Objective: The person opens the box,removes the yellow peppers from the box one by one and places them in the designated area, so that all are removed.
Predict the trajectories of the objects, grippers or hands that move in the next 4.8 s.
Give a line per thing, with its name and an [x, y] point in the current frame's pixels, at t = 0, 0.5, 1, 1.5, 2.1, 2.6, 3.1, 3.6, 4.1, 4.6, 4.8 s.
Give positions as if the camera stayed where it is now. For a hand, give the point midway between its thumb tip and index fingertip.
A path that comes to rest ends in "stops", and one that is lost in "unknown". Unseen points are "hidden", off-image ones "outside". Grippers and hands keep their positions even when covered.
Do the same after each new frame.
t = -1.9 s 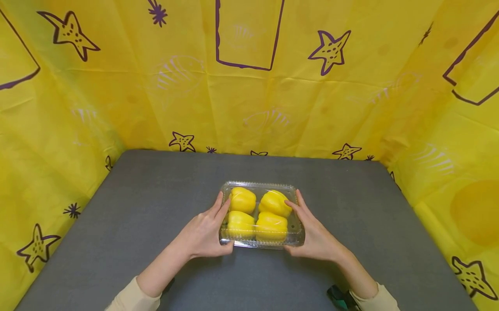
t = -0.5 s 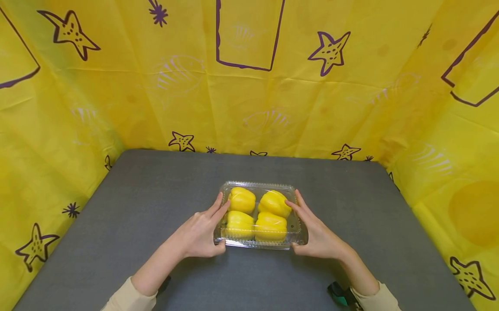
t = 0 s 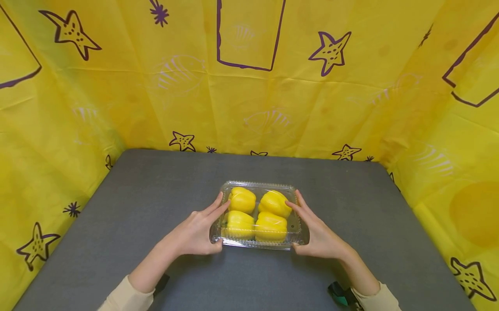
clear plastic clamshell box: [258, 215] [258, 215] [258, 215] [257, 215] [257, 215] [258, 213] [258, 212] [259, 211] [259, 209] [259, 204] [259, 199]
left hand: [222, 222] [221, 222] [221, 222] [218, 221] [215, 218] [217, 216] [213, 206] [213, 205] [215, 203] [221, 208] [223, 211]

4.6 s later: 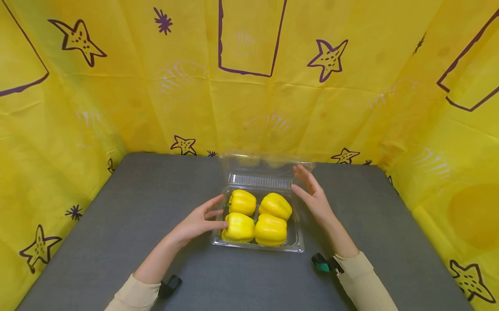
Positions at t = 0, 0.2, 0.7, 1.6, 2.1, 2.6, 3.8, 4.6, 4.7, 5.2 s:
left hand: [221, 210] [224, 213] [227, 220] stops
right hand: [293, 177] [292, 173] [290, 173] [289, 177] [288, 183] [296, 182] [268, 232] stops

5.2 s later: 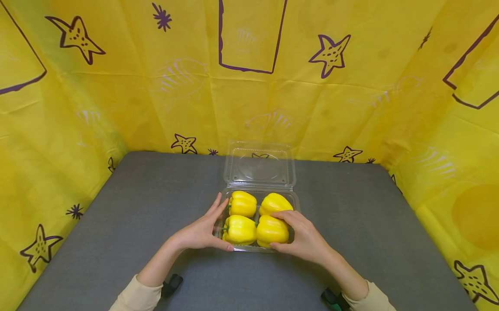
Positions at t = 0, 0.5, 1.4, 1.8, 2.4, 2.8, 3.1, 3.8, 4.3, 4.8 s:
yellow bell pepper: [273, 231] [273, 231] [274, 228] [277, 222] [290, 204] [299, 194] [306, 188] [315, 179] stops
right hand: [268, 233] [268, 233] [271, 231] [275, 224] [289, 205] [301, 194] [309, 187] [318, 177] stops

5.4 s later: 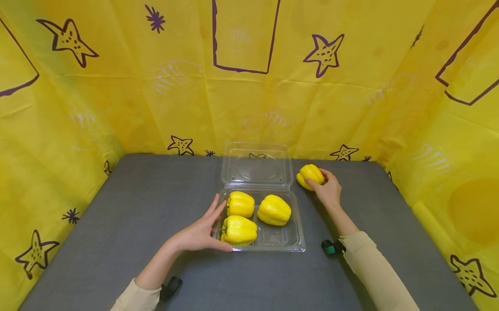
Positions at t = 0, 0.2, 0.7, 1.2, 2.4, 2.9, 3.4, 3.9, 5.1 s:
right hand: [312, 175] [312, 175] [312, 175] [311, 175] [312, 178] [312, 179] [302, 185] [288, 195] [270, 210]

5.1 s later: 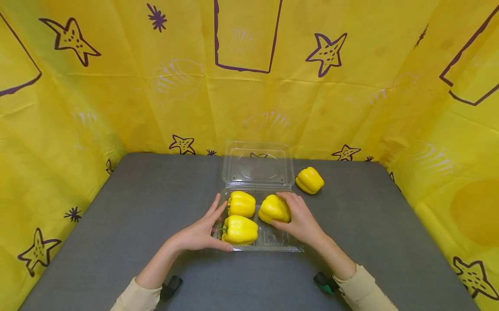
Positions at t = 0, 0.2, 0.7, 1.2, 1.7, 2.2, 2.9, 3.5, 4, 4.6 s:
yellow bell pepper: [275, 210] [275, 210] [275, 210] [274, 211] [273, 211] [273, 211] [275, 208] [283, 203] [295, 196] [311, 189]
right hand: [271, 210] [271, 211] [272, 211] [271, 213] [270, 214] [269, 213] [271, 210] [282, 205] [296, 198] [315, 191]

